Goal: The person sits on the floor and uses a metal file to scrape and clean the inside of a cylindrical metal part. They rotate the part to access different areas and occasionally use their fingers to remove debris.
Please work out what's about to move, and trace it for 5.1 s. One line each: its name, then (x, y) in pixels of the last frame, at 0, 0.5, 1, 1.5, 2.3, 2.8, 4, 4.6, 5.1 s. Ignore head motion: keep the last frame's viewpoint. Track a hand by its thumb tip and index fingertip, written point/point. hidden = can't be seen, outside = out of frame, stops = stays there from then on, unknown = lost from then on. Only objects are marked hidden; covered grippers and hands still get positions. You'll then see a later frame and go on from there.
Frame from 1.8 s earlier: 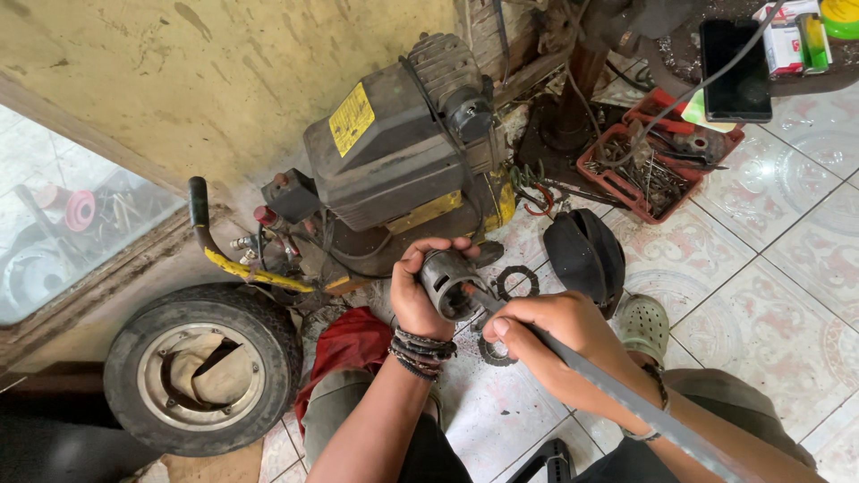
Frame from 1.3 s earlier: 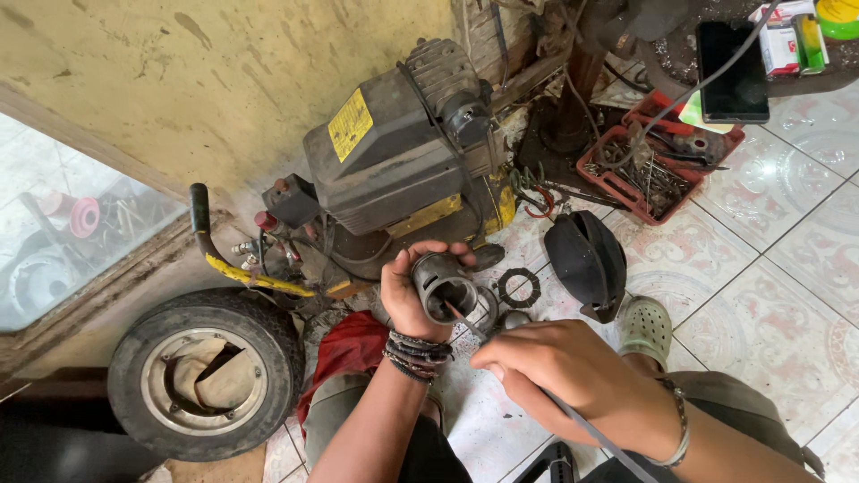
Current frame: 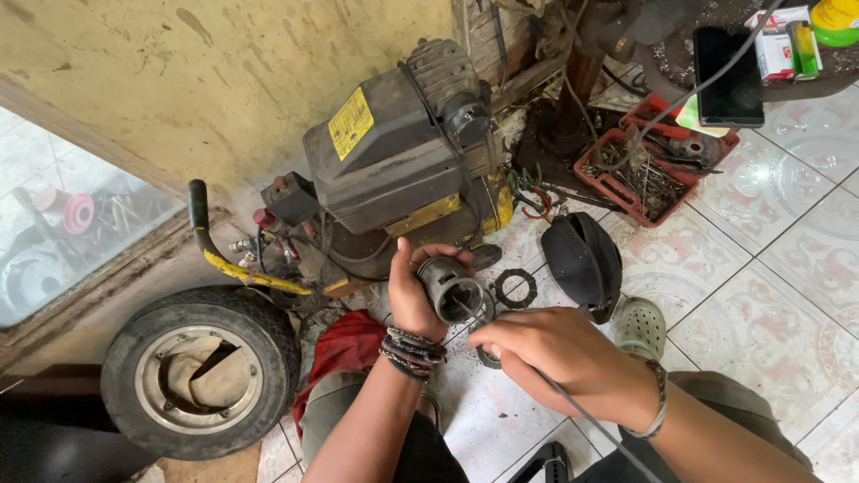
gray cylindrical metal piston: (451, 288) (445, 285) (459, 289) (452, 286) (452, 285) (455, 286) (482, 267) (490, 265) (494, 260)
long flat metal blade with orange tips: (564, 397) (563, 411) (568, 403) (582, 393) (583, 393) (578, 406) (598, 374) (584, 376) hidden
left hand: (403, 241)/(451, 254) (391, 236)/(447, 249) (412, 236)/(464, 251) (403, 235)/(455, 247) (403, 239)/(455, 249) (406, 238)/(458, 248) (434, 221)/(487, 231) (441, 223)/(493, 230) (442, 221)/(496, 226)
right hand: (511, 346)/(476, 345) (505, 356)/(473, 343) (515, 357)/(476, 348) (508, 339)/(479, 328) (516, 335)/(480, 313) (510, 349)/(472, 329) (528, 324)/(496, 302) (550, 337)/(502, 308) (520, 346)/(503, 299)

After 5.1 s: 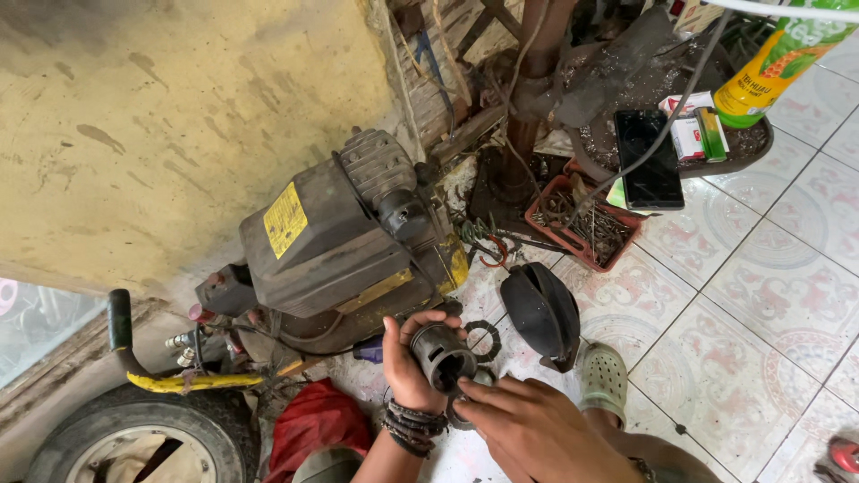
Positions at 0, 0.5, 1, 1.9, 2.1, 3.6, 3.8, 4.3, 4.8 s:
gray cylindrical metal piston: (443, 357) (446, 349) (457, 347) (457, 346) (459, 345) (428, 347) (433, 334) (429, 329) (441, 350)
long flat metal blade with orange tips: hidden hidden hidden (482, 372) (491, 371) outside outside (548, 468) outside
left hand: (387, 320)/(443, 318) (391, 315)/(442, 315) (407, 315)/(454, 315) (407, 316)/(451, 313) (410, 316)/(453, 314) (399, 323)/(430, 300) (400, 316)/(430, 297) (397, 310)/(430, 303) (406, 321)/(437, 316)
right hand: (472, 461)/(454, 404) (488, 418)/(462, 383) (503, 397)/(480, 372) (516, 421)/(493, 408) (517, 411)/(497, 395) (490, 447)/(467, 444) (477, 445)/(452, 441) (477, 423)/(451, 419) (489, 442)/(463, 450)

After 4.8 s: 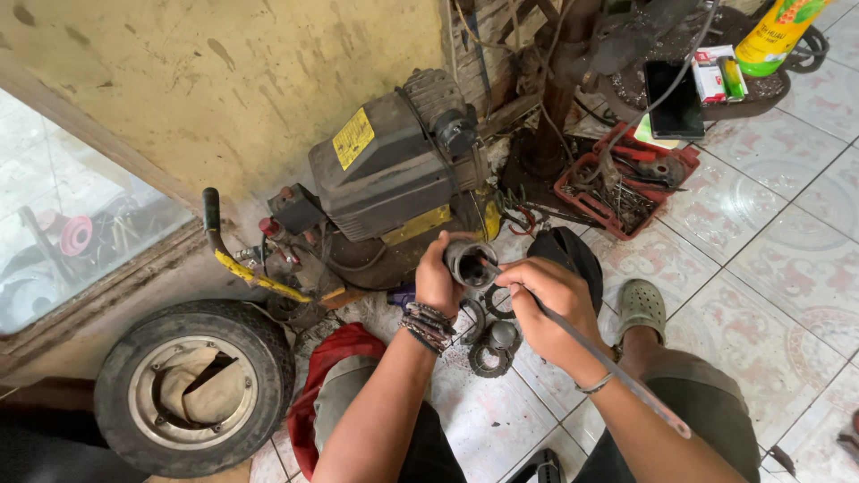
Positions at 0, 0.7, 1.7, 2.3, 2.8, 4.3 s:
long flat metal blade with orange tips: (584, 343) (586, 345) (575, 350) (571, 345) (582, 350) (564, 364)
right hand: (517, 283)/(496, 288) (530, 272)/(504, 279) (522, 289)/(498, 283) (503, 289)/(480, 285) (512, 288)/(483, 293) (508, 302)/(481, 299)

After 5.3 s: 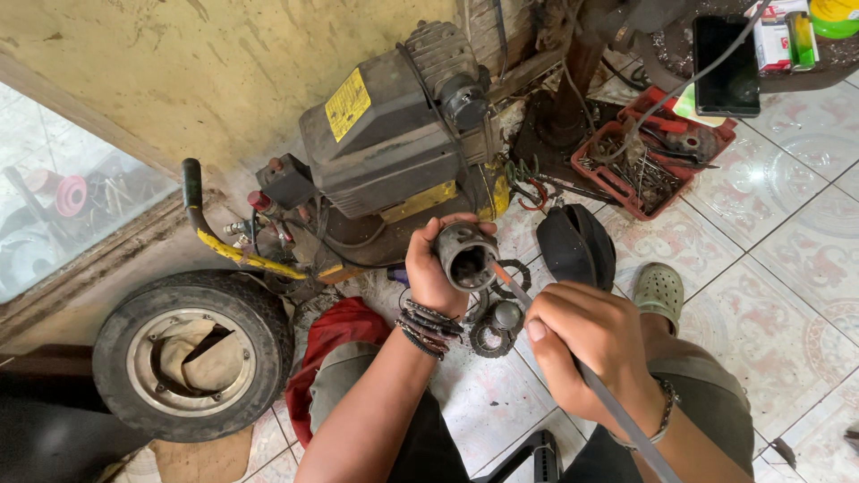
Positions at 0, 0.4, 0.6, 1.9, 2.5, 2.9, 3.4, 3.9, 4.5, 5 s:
gray cylindrical metal piston: (467, 256) (475, 263) (450, 251) (470, 267) (471, 257) (470, 258) (469, 258) (476, 257) (474, 256) (481, 259)
long flat metal blade with orange tips: (591, 378) (634, 360) (592, 365) (621, 381) (591, 372) (587, 374) (612, 368) (578, 376) (624, 364) (622, 367)
left hand: (434, 224)/(473, 220) (445, 229)/(475, 223) (418, 223)/(454, 216) (446, 229)/(484, 229) (440, 224)/(475, 222) (440, 225)/(474, 222) (440, 227)/(475, 222) (444, 226)/(475, 224) (447, 222)/(483, 221) (453, 228)/(487, 223)
right hand: (533, 315)/(548, 349) (525, 285)/(528, 320) (521, 296)/(512, 327) (530, 304)/(518, 334) (519, 287)/(514, 319) (516, 283)/(507, 313) (523, 284)/(522, 318) (509, 289)/(516, 320) (521, 284)/(521, 320) (512, 287)/(513, 323)

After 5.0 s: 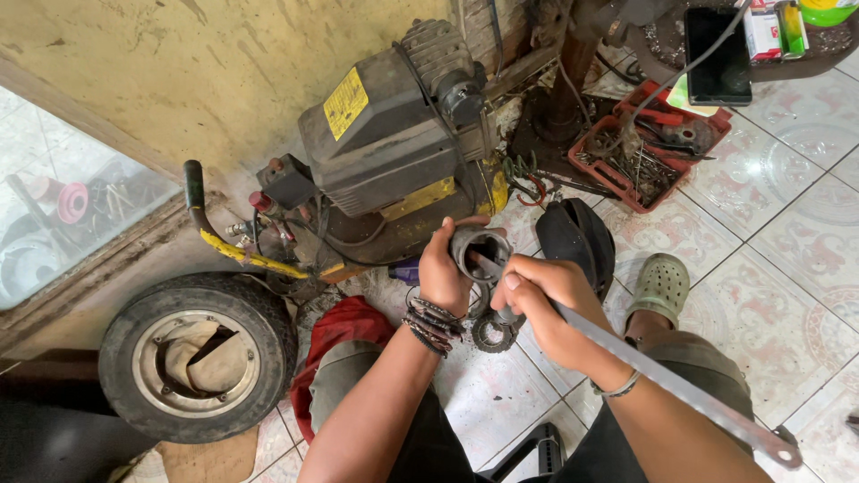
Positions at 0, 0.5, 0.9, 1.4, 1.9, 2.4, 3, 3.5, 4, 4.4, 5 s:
gray cylindrical metal piston: (481, 252) (469, 254) (457, 256) (456, 256) (466, 260) (453, 251) (462, 255) (477, 264) (467, 255) stops
long flat metal blade with orange tips: (620, 349) (617, 370) (612, 370) (588, 378) (590, 384) (587, 374) (595, 377) (629, 353) (611, 382) (616, 379) (644, 354)
left hand: (452, 222)/(486, 217) (443, 218)/(482, 218) (430, 217)/(469, 214) (428, 218)/(467, 217) (439, 222)/(477, 219) (427, 218)/(464, 211) (432, 221)/(471, 218) (453, 225)/(484, 224) (441, 221)/(480, 221) (452, 222)/(494, 222) (445, 221)/(484, 218)
right hand: (512, 275)/(513, 310) (512, 281)/(516, 317) (505, 283)/(506, 319) (497, 284)/(509, 320) (490, 288)/(492, 324) (501, 280)/(502, 315) (504, 286)/(518, 317) (506, 282)/(505, 317) (514, 282)/(529, 322) (507, 283)/(510, 317) (531, 274)/(528, 308)

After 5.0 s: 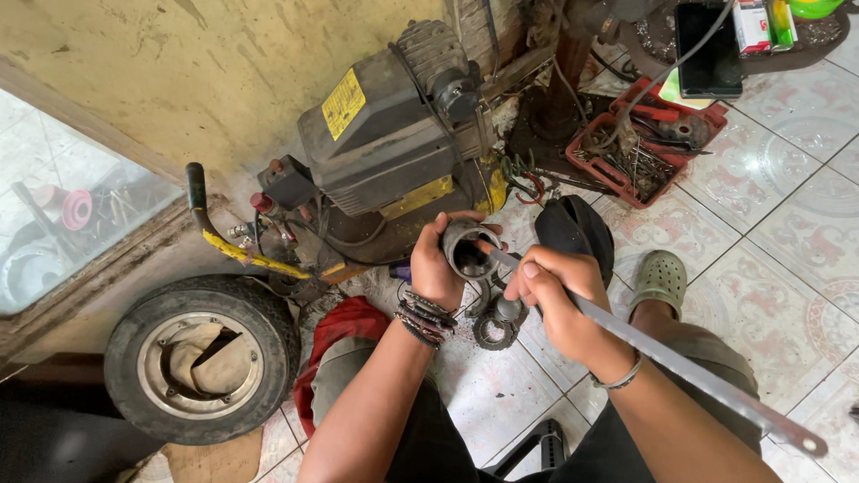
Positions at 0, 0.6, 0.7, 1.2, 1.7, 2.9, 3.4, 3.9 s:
gray cylindrical metal piston: (471, 250) (475, 236) (474, 234) (473, 240) (462, 256) (424, 246) (431, 245) (438, 250)
long flat metal blade with orange tips: (638, 339) (659, 333) (663, 330) (646, 350) (644, 343) (514, 375) (540, 374) (539, 380)
left hand: (442, 217)/(481, 214) (445, 212)/(480, 219) (444, 211)/(483, 218) (448, 213)/(485, 224) (442, 215)/(483, 216) (386, 229)/(410, 216) (392, 228)/(417, 214) (402, 222)/(440, 215)
right hand: (526, 264)/(524, 297) (550, 255)/(553, 295) (554, 255)/(556, 296) (544, 271)/(551, 310) (548, 300)/(561, 340) (450, 330)/(478, 348) (464, 322)/(484, 349) (479, 324)/(513, 351)

